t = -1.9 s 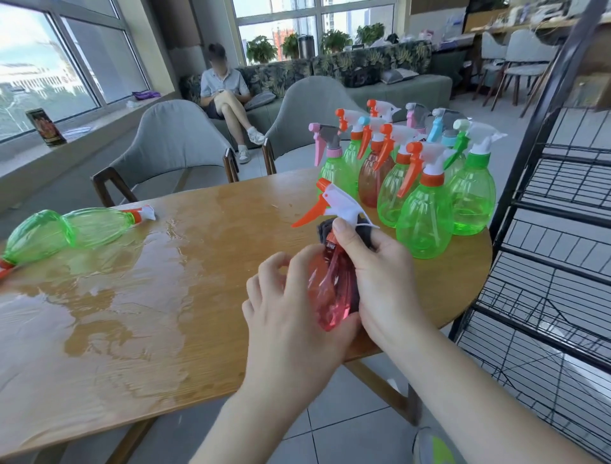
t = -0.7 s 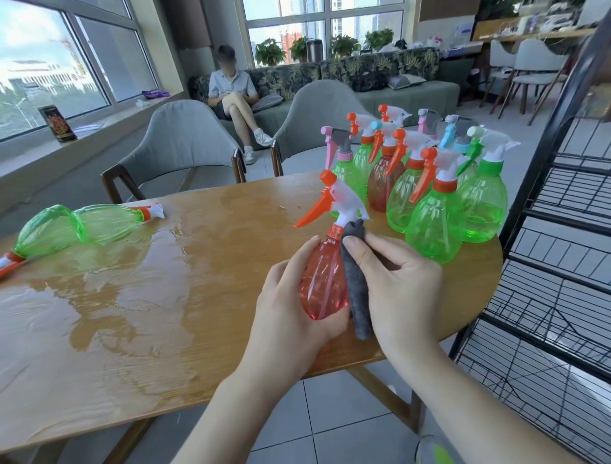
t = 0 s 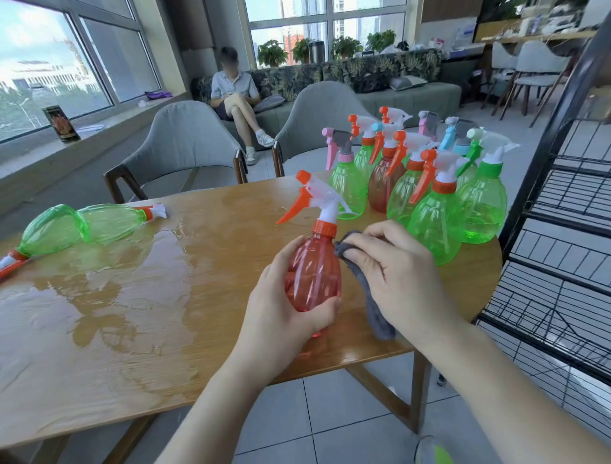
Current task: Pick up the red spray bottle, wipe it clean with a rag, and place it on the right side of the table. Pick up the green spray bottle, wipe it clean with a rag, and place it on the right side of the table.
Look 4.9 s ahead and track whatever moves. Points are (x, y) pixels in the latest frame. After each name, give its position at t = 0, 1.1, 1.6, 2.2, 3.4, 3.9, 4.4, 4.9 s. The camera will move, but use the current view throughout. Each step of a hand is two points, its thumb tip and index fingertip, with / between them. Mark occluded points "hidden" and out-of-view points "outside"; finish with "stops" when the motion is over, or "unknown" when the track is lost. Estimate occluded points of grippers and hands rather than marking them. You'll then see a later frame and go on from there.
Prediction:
red spray bottle: (315, 258) (328, 272) (325, 263) (328, 255) (348, 212) stops
dark grey rag: (368, 287) (314, 218) (346, 247) (373, 278) (161, 293) (77, 297) (125, 306) (279, 311)
green spray bottle with orange trigger: (46, 233) (46, 233) (46, 233) (46, 233) (46, 233) (46, 233) (24, 263) (193, 276)
left hand: (341, 309)/(312, 240) (348, 320)/(325, 252) (339, 313)/(319, 242) (353, 301)/(322, 234) (102, 252)/(68, 227) (24, 261)/(20, 260) outside (156, 271)/(161, 251)
right hand: (354, 247)/(347, 239) (321, 218)/(320, 208) (351, 216)/(348, 207) (381, 241)/(380, 236) (169, 251)/(161, 247) (76, 260)/(72, 260) (121, 266)/(124, 265) (282, 264)/(278, 262)

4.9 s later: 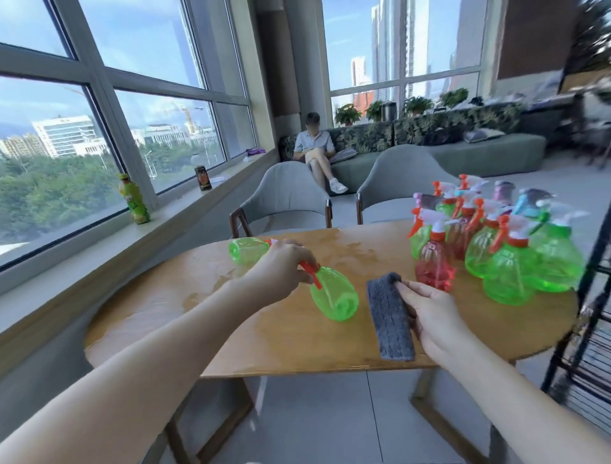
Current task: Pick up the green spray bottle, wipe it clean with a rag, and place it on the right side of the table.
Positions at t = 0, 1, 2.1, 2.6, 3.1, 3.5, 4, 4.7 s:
dark grey rag: (390, 317) (465, 330) (476, 307) (473, 315) (451, 322) (473, 314) (465, 325) (459, 329)
green spray bottle with orange trigger: (329, 288) (377, 296) (447, 298) (447, 299) (439, 292) (443, 304) (436, 300) (432, 301)
left hand: (311, 281)/(314, 270) (370, 310)/(362, 256) (455, 318)/(440, 279) (457, 310)/(443, 276) (437, 289)/(430, 269) (436, 303)/(437, 281) (427, 298)/(436, 280) (429, 300)/(429, 281)
right hand: (393, 285)/(389, 284) (471, 296)/(466, 293) (467, 284)/(464, 272) (463, 296)/(458, 285) (458, 327)/(452, 319) (465, 285)/(460, 274) (456, 300)/(452, 290) (451, 304)/(445, 295)

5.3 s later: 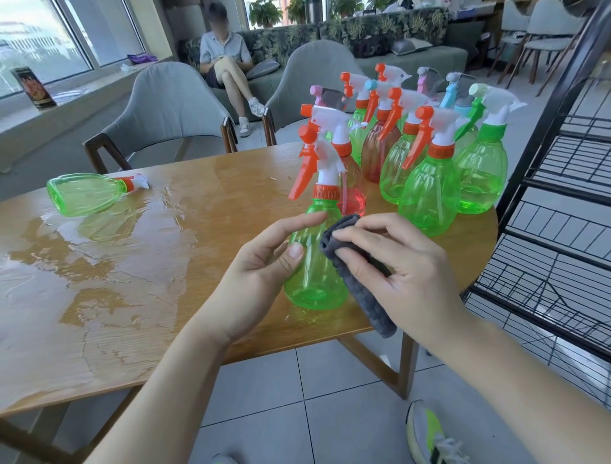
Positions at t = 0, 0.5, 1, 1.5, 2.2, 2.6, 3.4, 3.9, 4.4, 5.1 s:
dark grey rag: (357, 283) (322, 276) (363, 269) (354, 288) (355, 280) (348, 289) (331, 299) (331, 287) (318, 284) (350, 284)
green spray bottle with orange trigger: (316, 249) (306, 237) (320, 256) (312, 247) (314, 251) (310, 247) (304, 242) (307, 246) (298, 239) (310, 250)
left hand: (309, 242)/(324, 220) (307, 228)/(305, 205) (312, 253)/(321, 228) (302, 240)/(317, 217) (308, 249)/(318, 225) (304, 248)/(311, 213) (299, 243)/(301, 210) (292, 245)/(309, 220) (296, 239)/(296, 209) (298, 246)/(309, 225)
right hand: (350, 246)/(341, 229) (332, 281)/(325, 274) (354, 229)/(347, 208) (340, 254)/(337, 236) (342, 244)/(340, 225) (339, 258)/(334, 241) (326, 277)/(322, 265) (331, 272)/(322, 258) (325, 286)/(317, 273) (342, 249)/(334, 232)

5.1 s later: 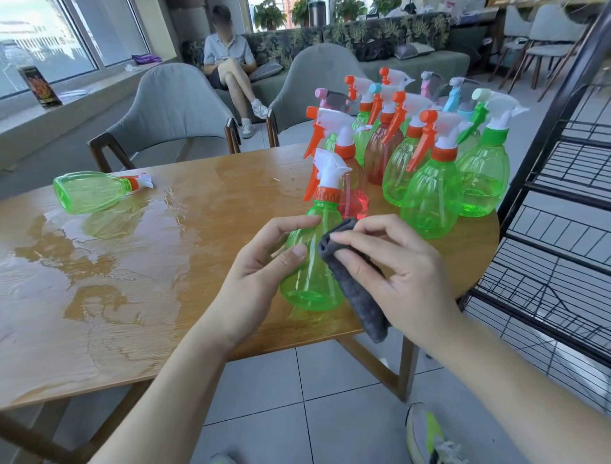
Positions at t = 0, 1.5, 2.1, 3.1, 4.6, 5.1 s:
dark grey rag: (353, 284) (345, 282) (323, 298) (306, 288) (305, 292) (342, 272)
green spray bottle with orange trigger: (314, 250) (305, 253) (303, 243) (298, 246) (295, 246) (304, 256)
left hand: (303, 246)/(314, 225) (308, 251)/(312, 218) (299, 238)/(300, 209) (286, 230)/(297, 215) (296, 247)/(292, 216) (298, 260)/(300, 228)
right hand: (346, 249)/(339, 232) (337, 244)/(330, 226) (323, 283)/(317, 268) (314, 289)/(307, 277) (314, 294)/(307, 282) (342, 231)/(334, 214)

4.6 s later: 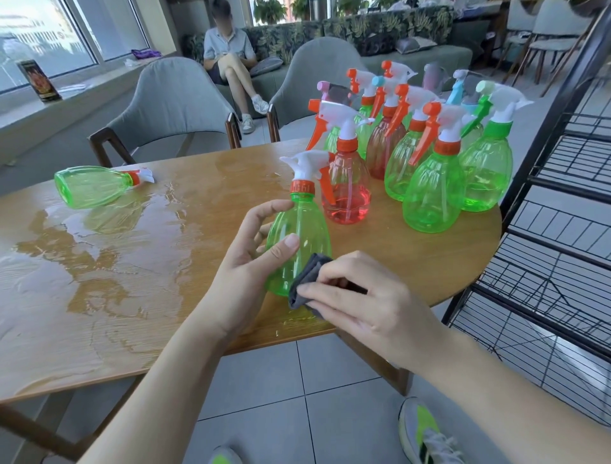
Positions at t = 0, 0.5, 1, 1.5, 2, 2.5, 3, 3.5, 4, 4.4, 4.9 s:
dark grey rag: (308, 285) (345, 265) (338, 276) (323, 292) (347, 272) (331, 290) (356, 270) (340, 277) (327, 286) (342, 266) (343, 286)
green spray bottle with orange trigger: (298, 239) (307, 249) (302, 244) (289, 233) (309, 249) (295, 242) (316, 257) (285, 224) (277, 234) (287, 229) (292, 229)
left hand: (299, 240)/(295, 209) (301, 253)/(303, 221) (289, 246)/(307, 221) (289, 225)/(281, 203) (300, 248)/(303, 221) (290, 238)/(295, 209) (307, 252)/(316, 214) (284, 222)/(279, 180) (279, 196)/(260, 198) (291, 196)/(266, 198) (288, 202)/(265, 196)
right hand: (317, 286)/(309, 275) (345, 224)/(337, 207) (332, 243)/(327, 225) (324, 277)/(317, 267) (347, 230)/(343, 210) (322, 268)/(318, 249) (351, 235)/(344, 210) (336, 250)/(327, 230) (328, 255)/(324, 240) (347, 226)/(345, 214) (341, 242)/(342, 231)

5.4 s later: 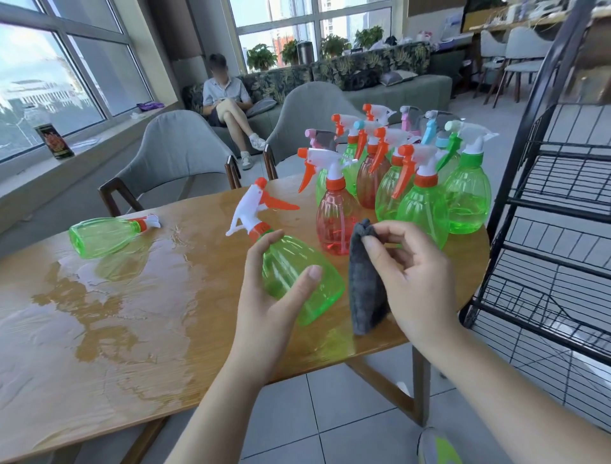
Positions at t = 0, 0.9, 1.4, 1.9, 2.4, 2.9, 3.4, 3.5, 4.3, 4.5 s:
dark grey rag: (366, 278) (356, 231) (372, 268) (378, 257) (369, 261) (395, 240) (355, 234) (353, 232) (358, 287) (358, 286)
green spray bottle with orange trigger: (291, 268) (335, 271) (327, 273) (316, 283) (325, 281) (306, 283) (325, 290) (326, 291) (311, 276) (314, 278)
left hand: (322, 263)/(286, 230) (360, 323)/(335, 246) (351, 319)/(321, 250) (343, 331)/(312, 257) (353, 321)/(321, 245) (323, 339)/(306, 252) (322, 343)/(324, 256) (322, 345)/(324, 259) (317, 321)/(298, 245) (329, 323)/(312, 243)
right hand: (368, 239)/(370, 231) (353, 207)/(350, 196) (377, 230)/(375, 219) (386, 219)/(385, 210) (366, 232)/(351, 213) (408, 212)/(398, 195) (370, 231)/(352, 214) (367, 229)/(346, 216) (353, 255)/(344, 255) (352, 251)/(342, 252)

